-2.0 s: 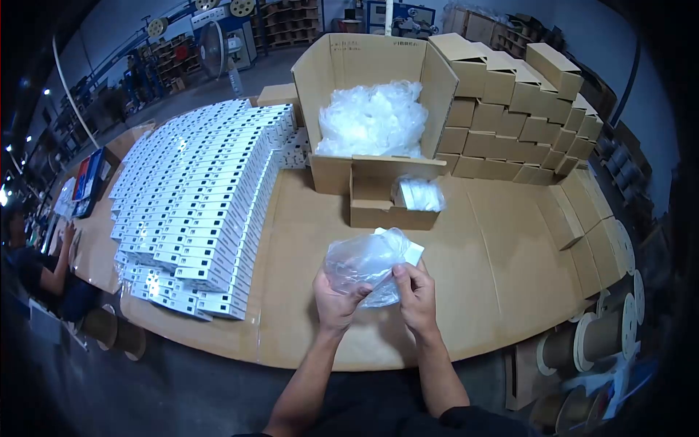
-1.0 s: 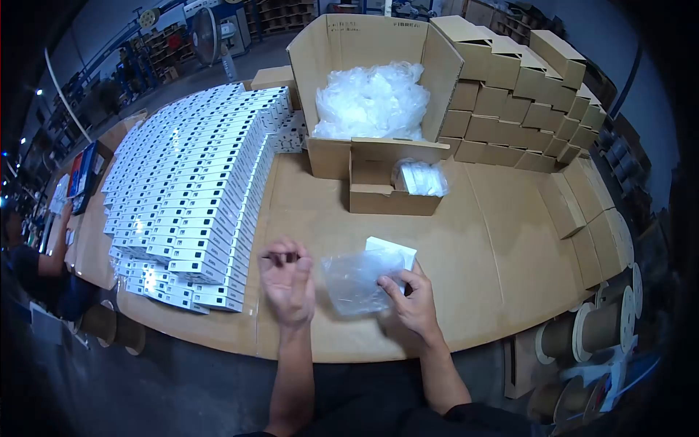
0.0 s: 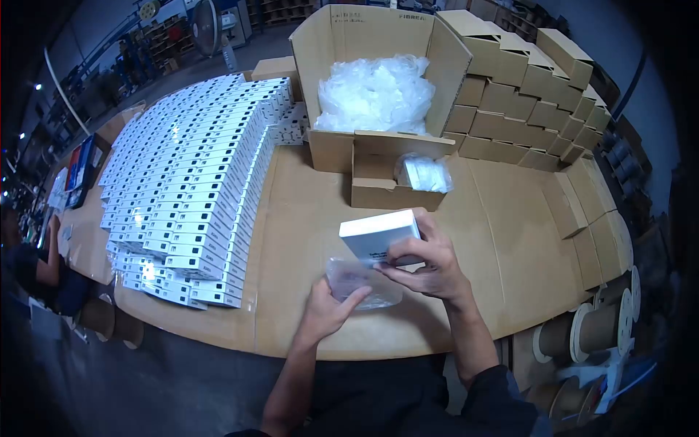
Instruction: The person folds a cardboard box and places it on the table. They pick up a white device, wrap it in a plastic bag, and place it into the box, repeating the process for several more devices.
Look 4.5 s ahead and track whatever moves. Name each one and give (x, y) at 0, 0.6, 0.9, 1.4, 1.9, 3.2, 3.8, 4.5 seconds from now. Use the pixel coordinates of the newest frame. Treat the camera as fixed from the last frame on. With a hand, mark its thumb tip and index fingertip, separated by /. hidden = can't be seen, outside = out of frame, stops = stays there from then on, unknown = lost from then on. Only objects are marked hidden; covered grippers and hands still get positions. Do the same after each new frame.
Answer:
white square device: (381, 237) (371, 242) (373, 254) (363, 257) (366, 268) (371, 272) (369, 278) (396, 175)
clear plastic bag: (364, 284) (373, 280) (374, 280) (363, 273) (366, 265) (369, 267) (367, 277) (394, 173)
left hand: (368, 291)/(361, 274) (377, 297)/(365, 267) (371, 287)/(364, 262) (332, 263)/(343, 249) (336, 265)/(339, 244) (348, 259)/(358, 255) (340, 258)/(347, 247) (348, 223)/(347, 184)
right hand: (379, 271)/(388, 257) (394, 243)/(390, 221) (393, 239)/(398, 227) (396, 259)/(397, 251) (392, 254)/(392, 252) (389, 288)/(380, 273) (384, 281)/(377, 262) (419, 197)/(422, 187)

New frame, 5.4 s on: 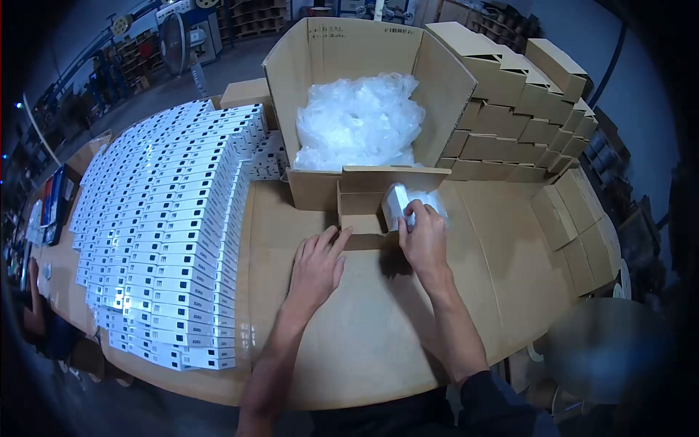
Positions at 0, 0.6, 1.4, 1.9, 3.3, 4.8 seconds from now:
white square device: hidden hidden (257, 163) (259, 180) (402, 94) (404, 291)
clear plastic bag: hidden hidden hidden hidden (373, 100) (362, 326)
left hand: (342, 259)/(348, 229) (336, 259)/(345, 228) (265, 179)/(263, 153) (258, 192)/(254, 178) (369, 93)/(355, 95) (314, 311)/(323, 319)
right hand: (403, 219)/(409, 212) (401, 220)/(404, 225) (285, 212)/(284, 186) (283, 211)/(283, 177) (385, 94)/(386, 101) (389, 325)/(385, 313)

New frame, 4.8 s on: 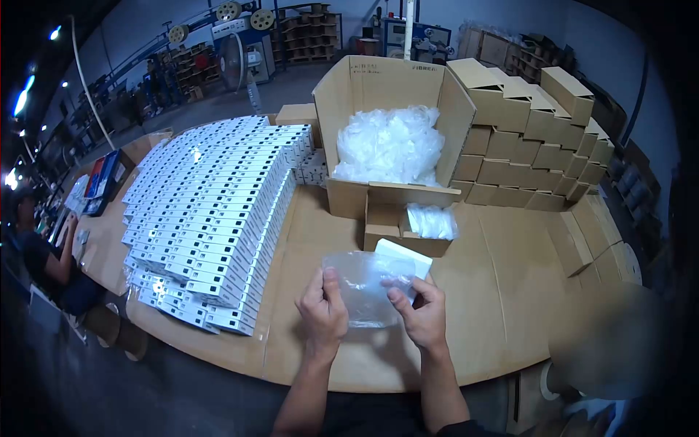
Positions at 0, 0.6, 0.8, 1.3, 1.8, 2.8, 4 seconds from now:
white square device: (401, 265) (406, 278) (405, 279) (404, 301) (415, 299) (381, 257) (376, 286)
clear plastic bag: (364, 290) (380, 308) (384, 310) (378, 304) (376, 295) (381, 304) (374, 303)
left hand: (328, 267)/(335, 282) (367, 294)/(375, 279) (378, 294)/(381, 284) (368, 273)/(360, 276) (330, 265)/(335, 248) (382, 319)/(363, 294) (345, 290)/(361, 286)
right hand: (385, 291)/(385, 284) (395, 293)/(392, 295) (393, 296)/(393, 295) (394, 315)/(397, 316) (404, 309)/(404, 311) (399, 259)/(391, 256) (402, 284)/(400, 279)

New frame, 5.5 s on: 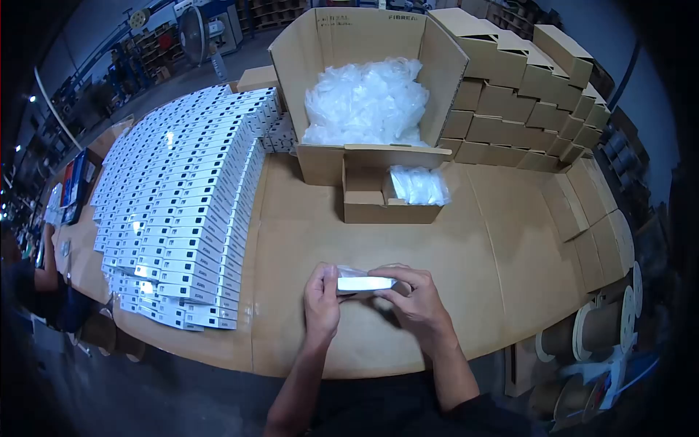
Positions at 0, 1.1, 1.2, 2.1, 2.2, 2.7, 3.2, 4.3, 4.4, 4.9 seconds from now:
white square device: (365, 285) (446, 199) (433, 190) (393, 184) (390, 187) (384, 186) stops
clear plastic bag: (360, 281) (444, 192) (431, 183) (392, 179) (389, 183) stops
white square device: hidden hidden hidden hidden hidden hidden hidden (314, 131) (358, 112) (416, 83)
left hand: (330, 267)/(343, 271) (387, 226)/(392, 200) (379, 233)/(390, 203) (338, 218)/(345, 189) (336, 221)/(343, 191) (330, 219)/(333, 183) (278, 163)/(277, 140) (313, 169)/(309, 147) (338, 137)/(330, 113) (345, 63)/(342, 67)
right hand: (376, 294)/(372, 274) (459, 223)/(466, 222) (445, 215)/(452, 212) (393, 199)/(399, 193) (391, 199)/(398, 196) (393, 204)/(396, 200) (294, 188)/(288, 165) (317, 142)/(308, 136) (362, 123)/(348, 122) (405, 98)/(402, 85)

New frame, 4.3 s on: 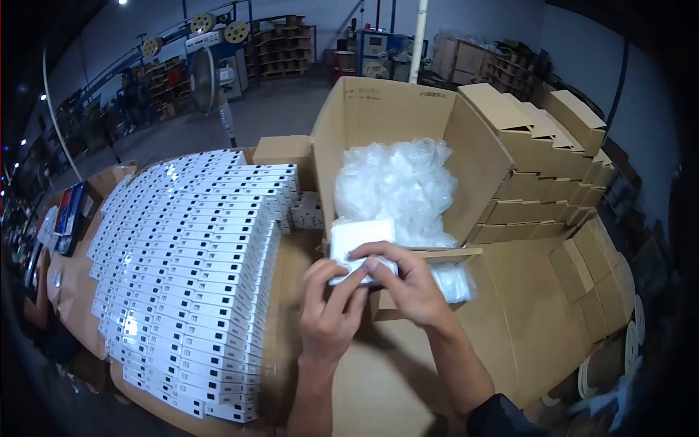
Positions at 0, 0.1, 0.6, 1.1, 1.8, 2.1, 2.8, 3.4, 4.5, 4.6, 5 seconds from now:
white square device: (363, 250) (407, 227) (459, 187) (446, 262) (452, 375) (448, 380) (447, 386) (487, 354) (428, 383) (421, 381) (408, 372)
clear plastic bag: hidden hidden (391, 157) (418, 258) (416, 402) (429, 409) (413, 391) (415, 389) (413, 395) (415, 400) (404, 389)
left hand: (358, 288)/(360, 271) (388, 258)/(382, 232) (383, 154)/(378, 157) (388, 248)/(394, 241) (377, 397)/(369, 393) (427, 404)/(428, 403) (385, 377)/(362, 356) (416, 406)/(399, 384) (414, 406)/(402, 383) (400, 400)/(396, 379) (378, 387)/(386, 372)
right hand: (367, 264)/(355, 254) (411, 239)/(397, 238) (448, 204)/(445, 188) (430, 276)/(424, 271) (444, 394)/(439, 392) (435, 401)/(436, 396) (439, 400)/(437, 398) (496, 364)/(509, 338) (437, 373)/(446, 360) (434, 371)/(441, 362) (432, 380)/(434, 369)

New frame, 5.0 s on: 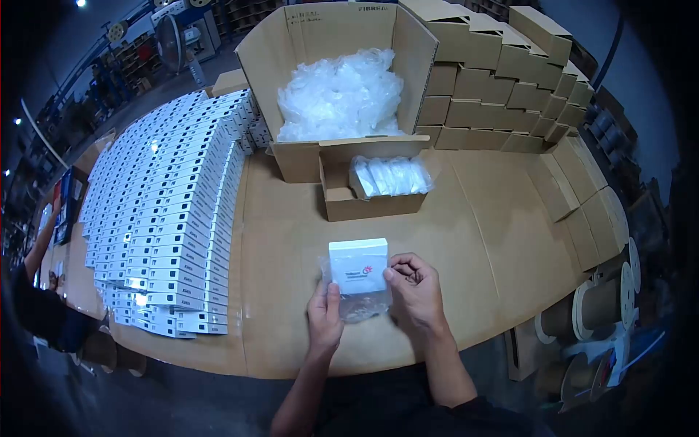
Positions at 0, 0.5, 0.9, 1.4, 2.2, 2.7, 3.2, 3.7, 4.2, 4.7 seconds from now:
white square device: (359, 267) (357, 278) (360, 281) (353, 281) (354, 290) (349, 252) (354, 172) (355, 180) stops
clear plastic bag: (357, 286) (356, 274) (359, 278) (351, 278) (353, 292) (343, 251) (351, 169) (356, 176) stops
left hand: (330, 284)/(340, 270) (322, 278)/(330, 256) (344, 280)/(348, 264) (324, 272)/(338, 276) (349, 299)/(347, 283) (336, 272)/(324, 232) (329, 239)/(327, 197) (323, 238)/(324, 199) (296, 239)/(280, 201) (261, 169)/(263, 160)
right hand: (384, 274)/(387, 263) (385, 276)/(390, 258) (373, 284)/(376, 261) (372, 295)/(367, 282) (372, 298)/(367, 277) (378, 266)/(375, 256) (363, 192)/(367, 187) (360, 192)/(365, 190) (358, 206)/(360, 189) (285, 195)/(278, 172)

